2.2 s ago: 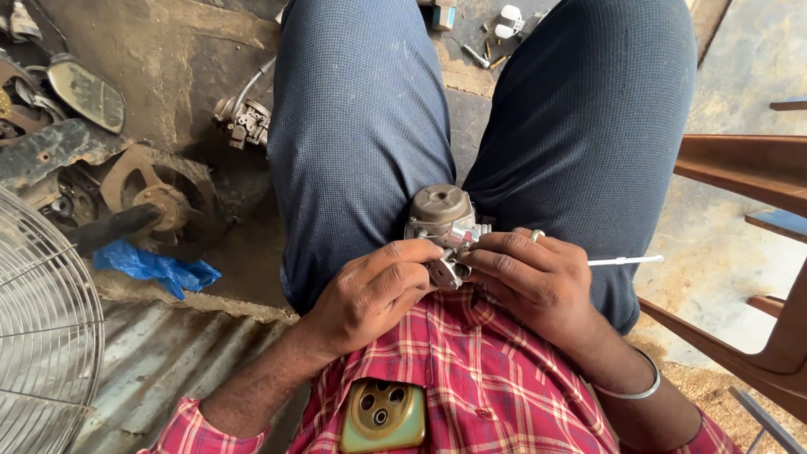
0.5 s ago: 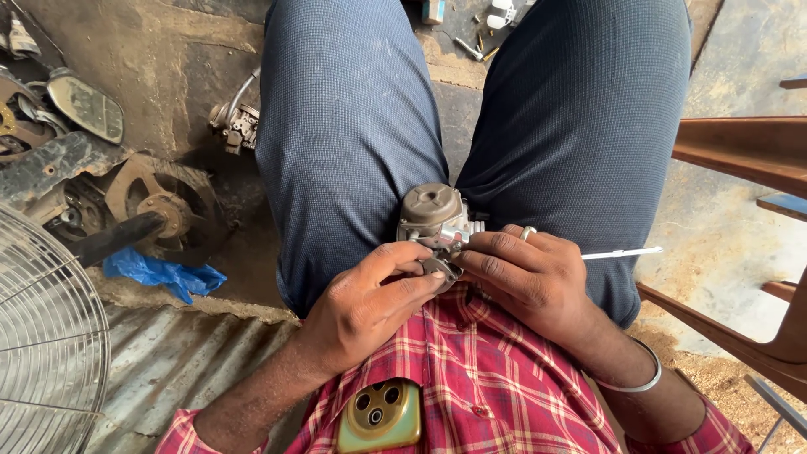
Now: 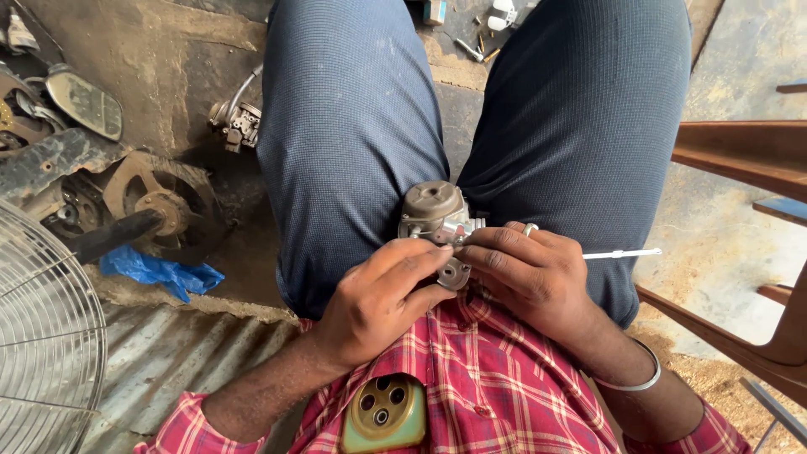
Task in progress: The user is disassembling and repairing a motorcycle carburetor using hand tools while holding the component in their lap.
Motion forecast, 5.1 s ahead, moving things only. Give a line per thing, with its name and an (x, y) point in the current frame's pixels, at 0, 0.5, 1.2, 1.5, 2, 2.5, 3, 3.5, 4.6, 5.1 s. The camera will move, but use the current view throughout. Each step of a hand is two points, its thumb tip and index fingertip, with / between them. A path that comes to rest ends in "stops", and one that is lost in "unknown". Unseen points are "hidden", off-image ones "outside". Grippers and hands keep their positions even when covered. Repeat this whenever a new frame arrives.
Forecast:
silver carburetor body: (436, 223) (441, 229) (439, 227) (433, 224) (427, 226) (441, 219) (449, 224) (455, 230) (445, 220) (445, 220)
small round metal cover: (451, 272) (468, 276) (462, 274) (456, 272) (465, 272) (475, 264) (472, 270) (436, 283) hidden hidden
thin-shafted screwdriver: (605, 255) (611, 274) (605, 279) (598, 294) (587, 318) (593, 321) (617, 318) (614, 316) (609, 319) (611, 308)
left hand: (452, 295)/(445, 255) (472, 302)/(462, 260) (468, 303)/(456, 261) (461, 293)/(453, 257) (462, 293)/(467, 257) (471, 283)/(478, 244) (470, 291)/(474, 251) (473, 300)/(458, 274) (478, 272)/(465, 249) (470, 283)/(462, 254)
right hand: (468, 268)/(462, 246) (493, 273)/(484, 246) (491, 273)/(481, 241) (489, 283)/(481, 241) (474, 281)/(488, 246) (475, 279)/(491, 236) (495, 279)/(488, 239) (484, 276)/(491, 241) (489, 269)/(488, 243) (481, 277)/(480, 248)

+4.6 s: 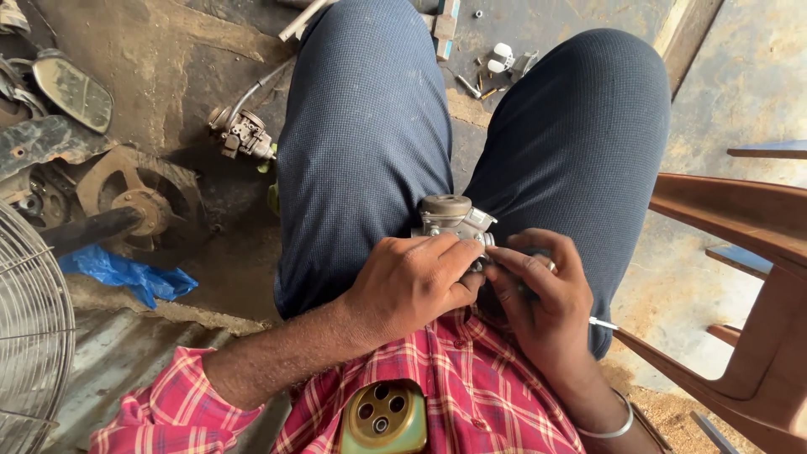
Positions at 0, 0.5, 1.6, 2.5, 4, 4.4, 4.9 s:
silver carburetor body: (453, 224) (452, 225) (439, 224) (430, 221) (465, 227) stops
small round metal cover: hidden hidden (412, 271) (417, 264) (454, 254) (463, 259) (465, 258)
thin-shafted screwdriver: (598, 322) (599, 313) (583, 312) (579, 315) (596, 305) (594, 301) (596, 298)
left hand: (480, 275)/(471, 251) (471, 285)/(467, 257) (428, 279)/(444, 244) (452, 264)/(443, 232) (450, 267)/(459, 242) (463, 279)/(469, 244) (463, 279)/(464, 242)
right hand: (490, 273)/(492, 248) (480, 281)/(484, 252) (454, 280)/(467, 253) (450, 278)/(445, 239) (476, 271)/(490, 245) stops

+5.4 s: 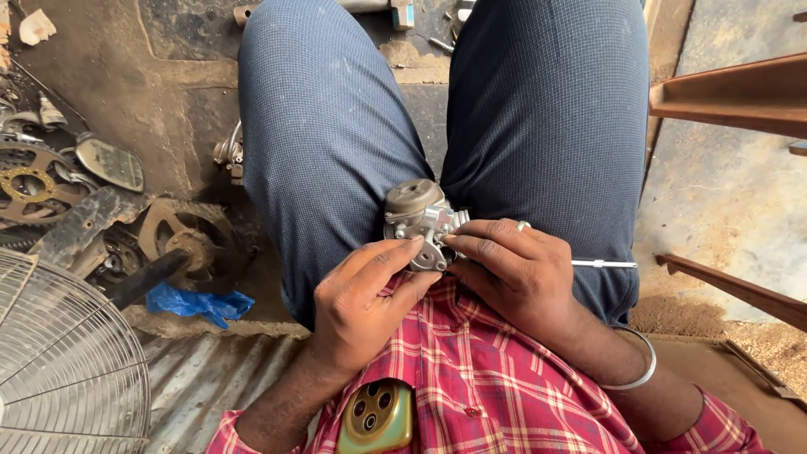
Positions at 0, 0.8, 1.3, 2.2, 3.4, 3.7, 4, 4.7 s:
small round metal cover: (426, 255) (409, 266) (415, 267) (425, 260) (439, 244) (438, 245) (436, 247) (428, 260)
left hand: (433, 277)/(417, 240) (404, 297)/(403, 248) (414, 283)/(411, 252) (430, 279)/(420, 234) (437, 273)/(433, 245) (432, 264)/(430, 241) (430, 266)/(437, 244) (421, 275)/(430, 268)

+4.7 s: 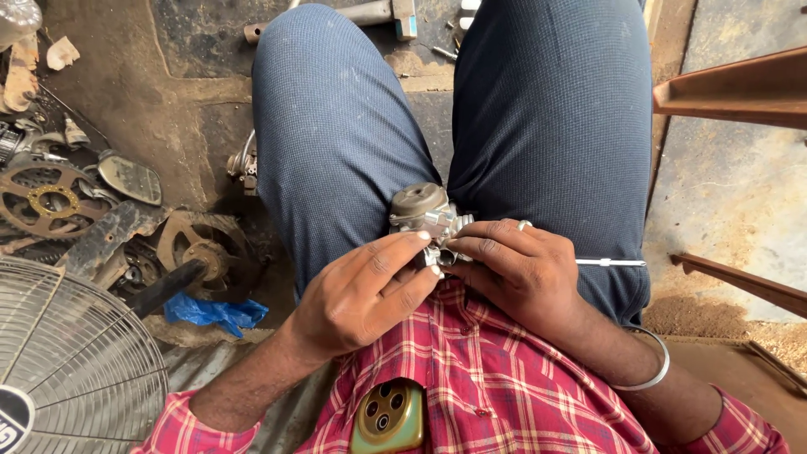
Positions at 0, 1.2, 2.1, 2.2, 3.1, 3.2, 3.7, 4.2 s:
silver carburetor body: (427, 218) (422, 225) (421, 222) (420, 222) (419, 221) (420, 220) (417, 220) (410, 224)
small round metal cover: (430, 257) (418, 277) (443, 267) (442, 265) (445, 275) (443, 278) (445, 267) (443, 266)
thin-shafted screwdriver: (598, 262) (589, 263) (591, 259) (593, 259) (598, 255) (600, 255) (597, 257) (592, 282)
left hand: (424, 272)/(432, 265) (415, 292)/(395, 277) (448, 287)/(439, 266) (444, 287)/(435, 265) (450, 299)/(433, 291) (448, 300)/(420, 298) (457, 288)/(434, 273) (459, 288)/(435, 268)
right hand: (448, 268)/(453, 241) (452, 273)/(454, 243) (447, 275)/(451, 244) (448, 275)/(452, 245) (455, 268)/(451, 237) (455, 270)/(449, 238) (460, 268)/(450, 234) (476, 263)/(460, 233)

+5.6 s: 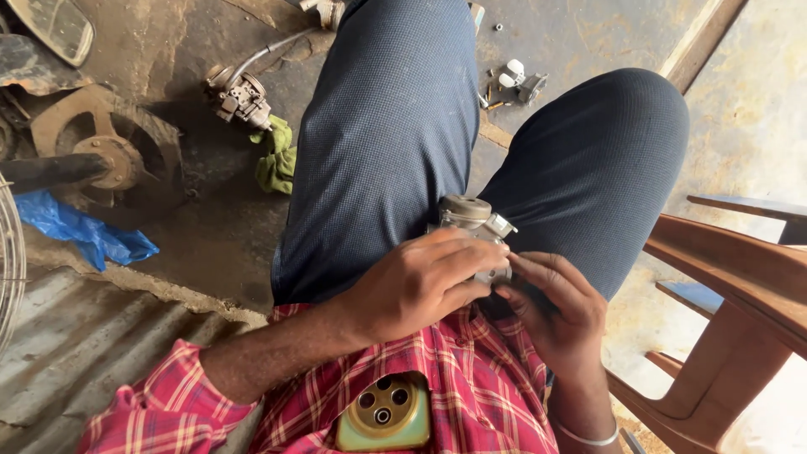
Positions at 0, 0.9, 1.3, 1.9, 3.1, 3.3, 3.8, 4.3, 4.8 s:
silver carburetor body: (473, 226) (477, 246) (480, 244) (486, 231) (510, 240) (511, 240) (508, 236) (504, 234) (512, 226)
small round metal cover: (494, 271) (487, 291) (488, 291) (496, 268) (534, 241) (534, 241) (527, 231) (524, 228) (534, 223)
thin-shafted screwdriver: hidden hidden hidden (600, 319) (558, 264) (561, 265) (560, 261) (575, 256) (590, 250)
left hand: (490, 297)/(500, 262) (472, 285)/(462, 270) (472, 305)/(463, 272) (479, 317)/(482, 247) (500, 270)/(506, 224) (500, 271)/(508, 225) (503, 269)/(516, 217) (503, 265)/(515, 213) (500, 261)/(521, 196)
right hand: (499, 289)/(514, 258) (491, 308)/(499, 269) (475, 307)/(511, 284) (471, 281)/(519, 272) (534, 264)/(543, 230) (529, 259)/(544, 232) (541, 253)/(553, 211) (558, 243)/(546, 217) (568, 240)/(565, 213)

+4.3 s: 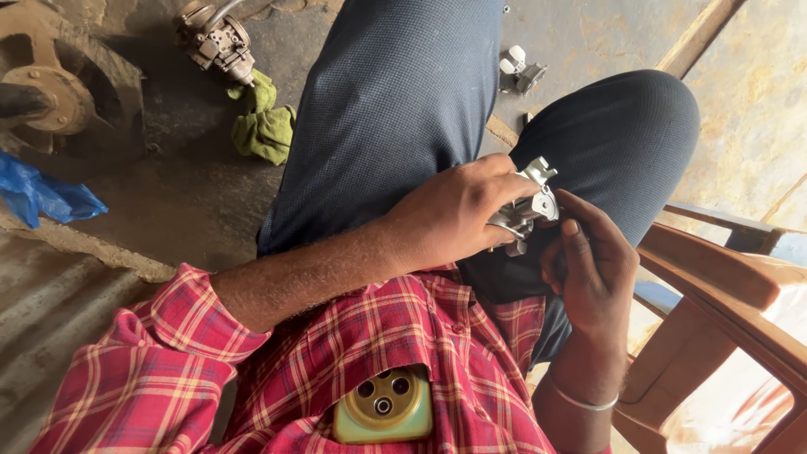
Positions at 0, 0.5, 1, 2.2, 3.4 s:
silver carburetor body: (522, 209) (530, 202) (516, 179) (615, 161) (608, 103)
small round metal cover: (543, 204) (553, 201) (525, 146) (706, 122) (655, 119)
left hand: (516, 241)/(537, 188) (513, 237)/(545, 171) (507, 200)/(510, 146) (690, 196)/(667, 101) (648, 26)/(635, 53)
right hand: (571, 224)/(559, 197) (580, 222)/(578, 195) (507, 214)/(530, 170) (649, 195)/(654, 132) (670, 174)/(683, 140)

